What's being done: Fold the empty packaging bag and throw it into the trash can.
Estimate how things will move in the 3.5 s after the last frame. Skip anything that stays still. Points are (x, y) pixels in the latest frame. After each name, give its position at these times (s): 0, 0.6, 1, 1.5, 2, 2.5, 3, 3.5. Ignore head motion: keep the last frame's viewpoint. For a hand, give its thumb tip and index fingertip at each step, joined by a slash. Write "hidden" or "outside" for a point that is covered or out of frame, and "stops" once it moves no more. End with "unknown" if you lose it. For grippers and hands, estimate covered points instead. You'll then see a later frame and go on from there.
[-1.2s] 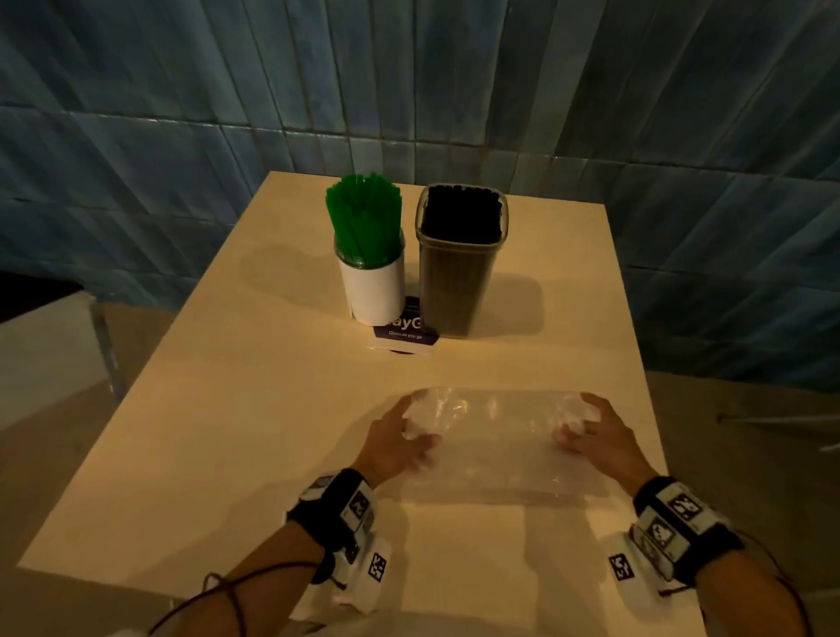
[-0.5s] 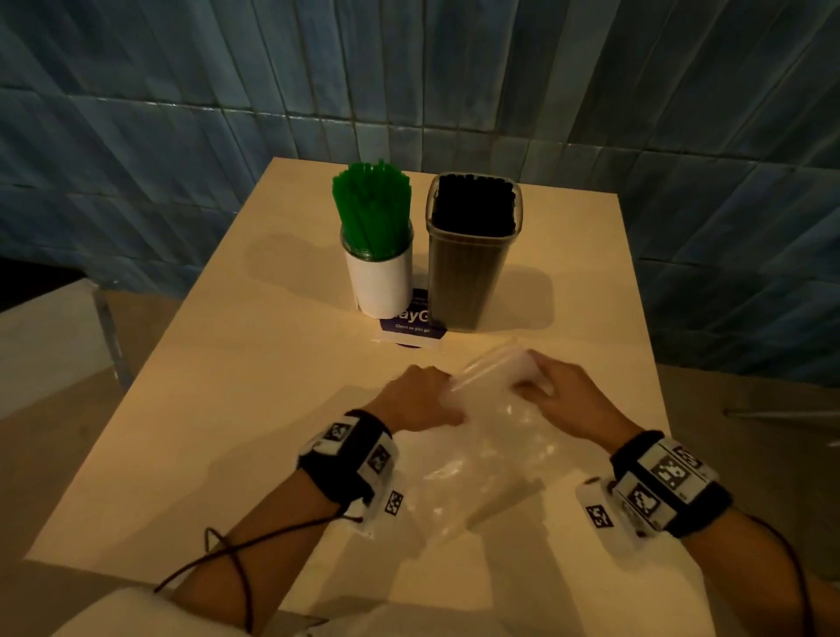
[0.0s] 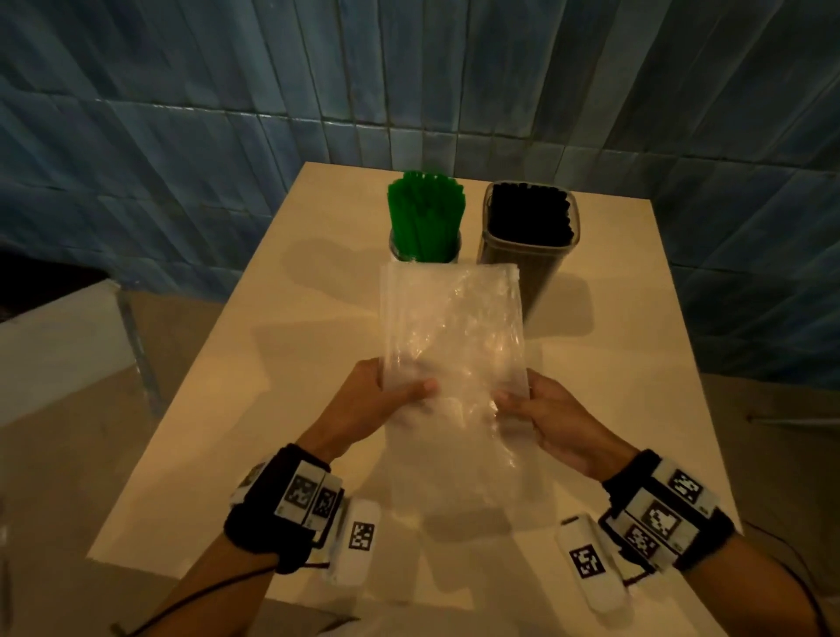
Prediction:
clear plastic packaging bag: (455, 387) (374, 397) (360, 387) (370, 364) (357, 397) (346, 361) stops
left hand: (434, 380)/(435, 370) (319, 353)/(316, 367) (332, 370)/(352, 360) (348, 363)/(352, 349) (365, 423)/(372, 355) (352, 364)/(355, 350) (332, 365)/(347, 329) (287, 357)/(347, 327)
right hand: (491, 389)/(482, 375) (441, 366)/(433, 364) (464, 356)/(428, 358) (452, 313)/(450, 283) (401, 386)/(388, 325) (410, 344)/(400, 341) (414, 371)/(404, 346) (432, 359)/(409, 351)

